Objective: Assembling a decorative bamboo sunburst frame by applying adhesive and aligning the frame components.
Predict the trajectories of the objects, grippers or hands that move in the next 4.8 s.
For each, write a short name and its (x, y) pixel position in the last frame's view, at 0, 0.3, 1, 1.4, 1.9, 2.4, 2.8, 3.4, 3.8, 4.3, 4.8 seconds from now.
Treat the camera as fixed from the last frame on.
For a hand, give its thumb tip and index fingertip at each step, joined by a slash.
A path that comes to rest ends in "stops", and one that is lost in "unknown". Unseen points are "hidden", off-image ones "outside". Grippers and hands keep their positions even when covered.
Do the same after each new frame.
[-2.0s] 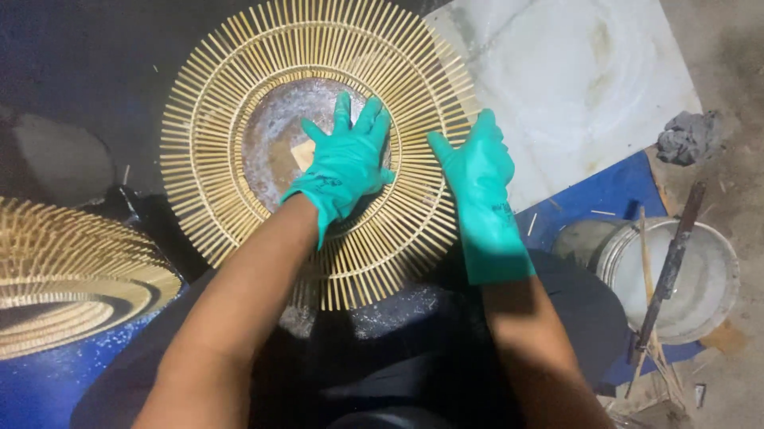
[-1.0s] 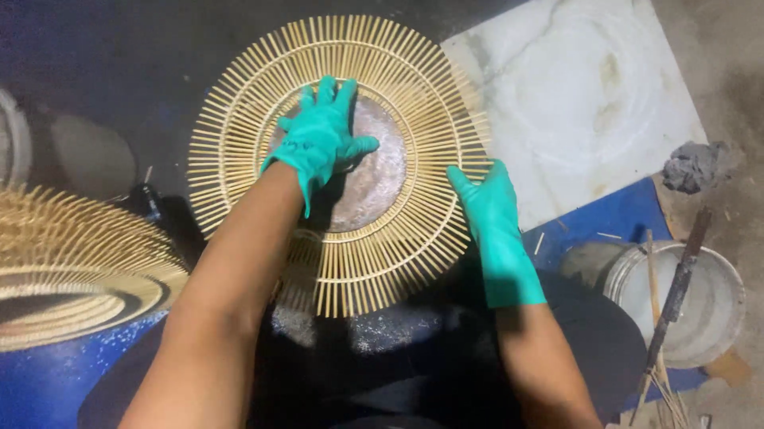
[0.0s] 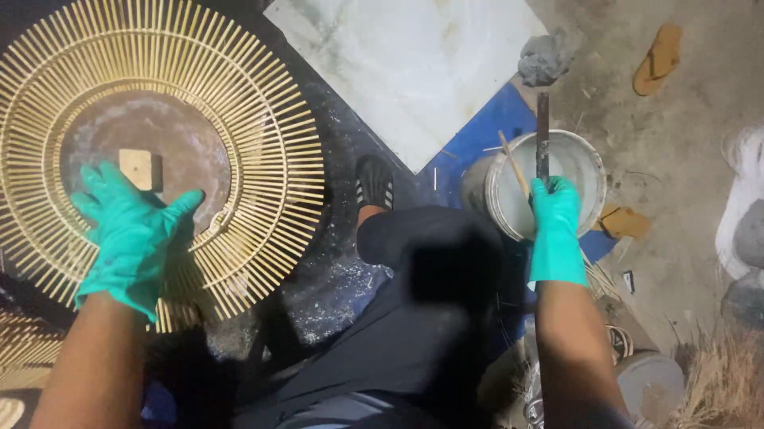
round bamboo sunburst frame: (143, 164) (142, 167) (158, 170) (160, 177) (156, 167) (169, 172) (162, 162) (163, 169) (160, 172) (163, 166) (167, 161)
turntable disc with wooden center block: (142, 168) (136, 170) (155, 168) (157, 175) (153, 165) (166, 170) (159, 159) (161, 165) (157, 172) (161, 165) (164, 159)
long dark metal bar: (543, 179) (550, 184) (440, 213) (315, 205) (368, 221) (365, 215) (369, 230) (368, 229) (361, 236) (315, 224) (363, 223)
left hand: (204, 203)/(104, 161) (187, 204)/(92, 172) (217, 201)/(115, 164) (212, 211)/(110, 165) (213, 209)/(117, 156) (213, 217)/(129, 156) (209, 207)/(123, 147) (214, 204)/(117, 145) (224, 198)/(111, 160) (226, 205)/(115, 156) (213, 210)/(119, 159)
right hand: (535, 181)/(539, 187) (535, 188)/(539, 184) (458, 137)/(454, 127) (302, 195)/(287, 180) (375, 192)/(366, 169) (355, 202)/(342, 194) (369, 202)/(357, 188) (347, 205)/(334, 201) (343, 221)/(327, 210) (323, 211)/(312, 195) (358, 217)/(346, 207)

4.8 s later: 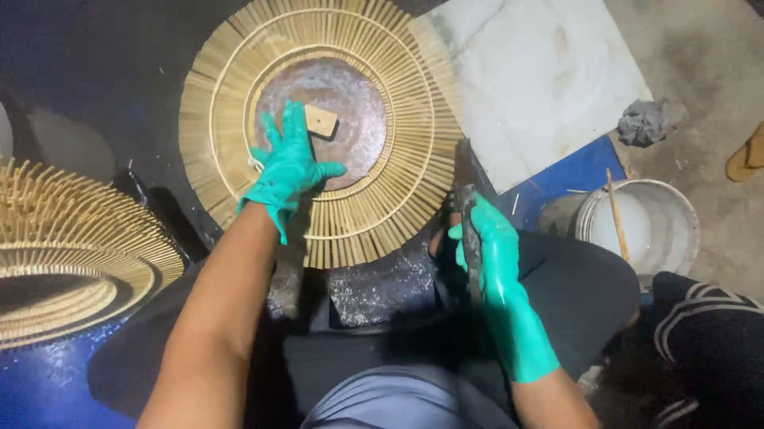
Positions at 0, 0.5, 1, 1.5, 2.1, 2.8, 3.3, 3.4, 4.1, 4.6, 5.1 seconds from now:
round bamboo sunburst frame: (322, 124) (325, 133) (317, 143) (318, 144) (313, 147) (316, 139) stops
turntable disc with wooden center block: (321, 122) (323, 131) (314, 140) (319, 141) (314, 143) (315, 136) stops
long dark metal bar: (469, 226) (438, 205) (435, 216) (486, 254) (451, 210) (483, 243) (475, 253) (474, 248) (463, 246) (460, 249) (438, 207)
left hand: (341, 175)/(288, 111) (351, 174)/(293, 111) (353, 176)/(288, 119) (353, 180)/(297, 125) (347, 183)/(298, 132) (343, 182)/(298, 120) (344, 173)/(294, 118) (342, 177)/(292, 123) (340, 180)/(292, 123) (340, 179)/(291, 120) (343, 178)/(282, 120)
right hand: (474, 217)/(461, 207) (457, 179)/(443, 173) (444, 189)/(423, 175) (478, 221)/(464, 222) (457, 185)/(448, 171) (477, 211)/(460, 213) (467, 221)/(449, 223) (476, 218)/(456, 216) (474, 217)/(455, 219) (461, 219)/(447, 210) (451, 170)/(436, 164)

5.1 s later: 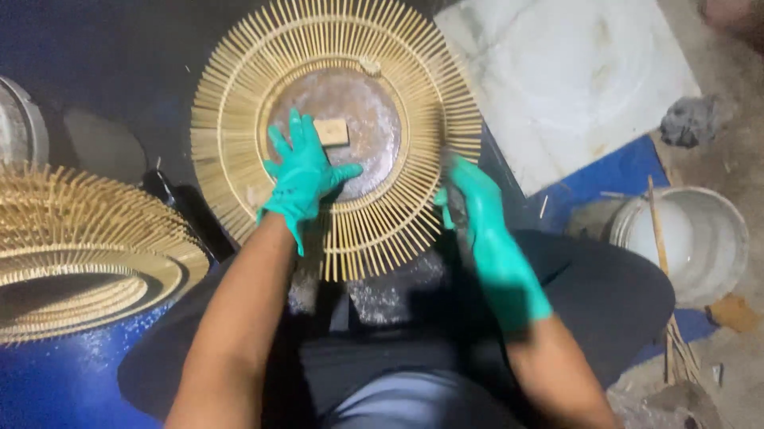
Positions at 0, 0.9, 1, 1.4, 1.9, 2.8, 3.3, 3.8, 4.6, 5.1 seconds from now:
long dark metal bar: (457, 209) (503, 241) (496, 245) (559, 258) (492, 250) (472, 185) (468, 209) (491, 242) (480, 226) (480, 234)
left hand: (360, 178)/(299, 120) (359, 175)/(304, 113) (357, 172)/(301, 110) (351, 174)/(302, 117) (350, 179)/(302, 119) (353, 182)/(293, 123) (353, 181)/(299, 114) (348, 185)/(315, 114) stops
right hand: (471, 169)/(456, 163) (509, 197)/(488, 211) (489, 207)/(469, 197) (469, 218)/(460, 206) (430, 222)/(420, 218) (469, 179)/(468, 161) (453, 198)/(443, 196) (480, 210)/(467, 215) (491, 198)/(477, 195) (493, 209)/(478, 213)

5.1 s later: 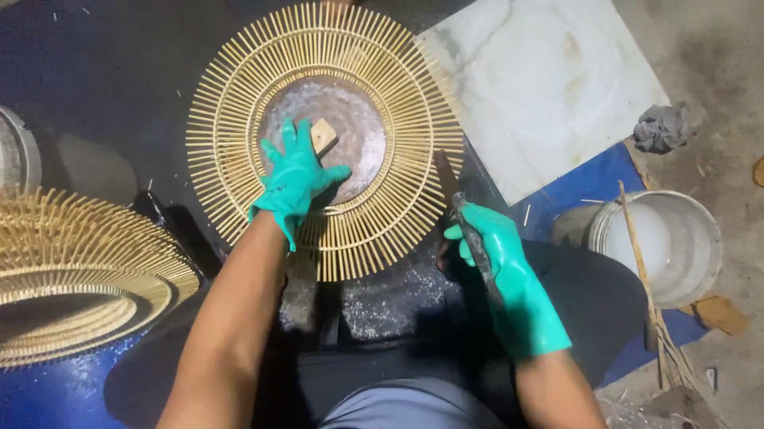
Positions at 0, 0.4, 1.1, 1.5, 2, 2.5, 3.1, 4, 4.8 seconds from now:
round bamboo sunburst frame: (323, 139) (325, 134) (321, 143) (321, 154) (334, 149) (330, 155) (332, 153) (326, 153) (320, 150)
turntable disc with wooden center block: (322, 137) (323, 132) (318, 140) (320, 150) (331, 146) (329, 153) (329, 151) (325, 151) (319, 148)
long dark metal bar: (470, 234) (469, 216) (433, 218) (474, 248) (447, 216) (480, 225) (451, 220) (534, 207) (525, 243)
left hand: (347, 183)/(304, 122) (340, 184)/(303, 128) (345, 181)/(294, 125) (338, 187)/(294, 126) (353, 179)/(306, 131) (356, 184)/(313, 130) (361, 186)/(304, 134) (338, 190)/(302, 131) (328, 195)/(292, 130)
right hand: (483, 209)/(468, 213) (470, 204)/(455, 208) (444, 183)/(433, 188) (462, 211)/(451, 226) (465, 178)/(454, 169) (483, 196)/(469, 193) (463, 191)/(452, 179) (524, 194)/(500, 204) (455, 214)/(448, 203)

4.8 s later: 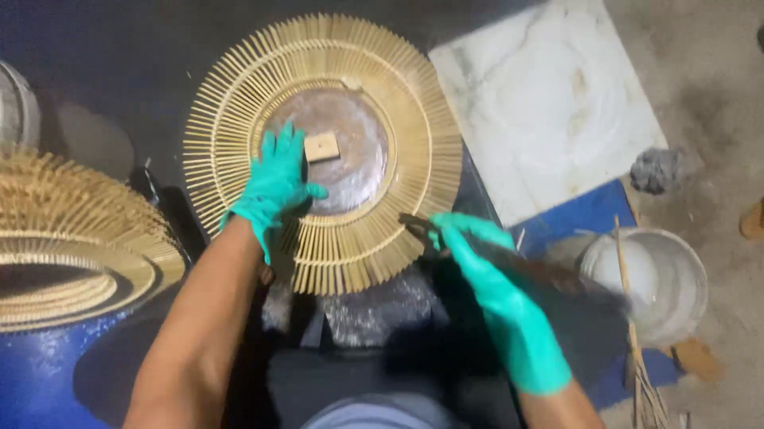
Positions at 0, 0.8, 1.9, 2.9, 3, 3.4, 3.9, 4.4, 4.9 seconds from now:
round bamboo sunburst frame: (323, 150) (334, 136) (336, 150) (318, 135) (318, 135) (318, 137) (320, 140) (325, 141) (328, 154)
turntable disc with wooden center block: (322, 148) (332, 132) (333, 146) (319, 131) (317, 132) (317, 133) (317, 137) (323, 138) (326, 150)
long dark metal bar: (513, 262) (512, 259) (503, 268) (476, 238) (456, 256) (459, 264) (454, 267) (457, 265) (460, 266)
left hand: (326, 195)/(298, 127) (341, 178)/(307, 118) (343, 190)/(319, 121) (347, 177)/(298, 113) (346, 177)/(295, 114) (346, 175)/(293, 114) (346, 178)/(292, 121) (353, 175)/(297, 123) (356, 182)/(301, 129)
right hand: (449, 226)/(443, 215) (444, 227)/(435, 217) (444, 235)/(443, 226) (483, 229)/(485, 206) (466, 237)/(459, 219) (460, 245)/(443, 243) (461, 245)/(450, 230) stops

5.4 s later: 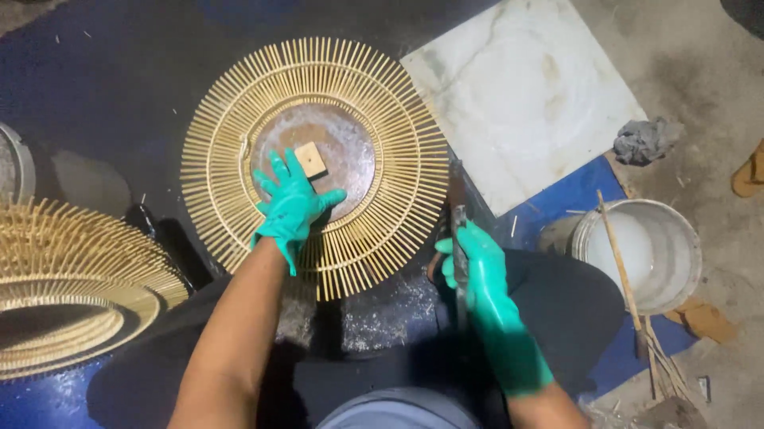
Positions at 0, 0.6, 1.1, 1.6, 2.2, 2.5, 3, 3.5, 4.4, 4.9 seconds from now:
round bamboo sunburst frame: (313, 164) (310, 165) (312, 168) (319, 173) (316, 170) (315, 155) (307, 145) (311, 150) (313, 154) (317, 166)
turntable disc with wooden center block: (310, 161) (306, 162) (310, 164) (315, 169) (314, 166) (313, 151) (306, 141) (309, 147) (312, 152) (317, 162)
long dark metal bar: (460, 250) (459, 265) (455, 254) (458, 249) (449, 247) (460, 246) (440, 259) (442, 259) (464, 240) (425, 223)
left hand: (344, 198)/(285, 152) (338, 199)/(283, 145) (334, 201)/(289, 147) (331, 208)/(297, 143) (319, 217)/(307, 146) (334, 198)/(301, 139) (343, 168)/(281, 143) (341, 179)/(284, 145) (335, 193)/(288, 144) (335, 197)/(287, 147)
right hand: (461, 232)/(448, 237) (464, 230)/(446, 242) (459, 230)/(447, 225) (454, 222)/(442, 219) (449, 221)/(443, 210) (459, 217)/(450, 209) (438, 227)/(426, 241) (445, 233)/(434, 234) (463, 216)/(450, 216) (417, 197)/(410, 191)

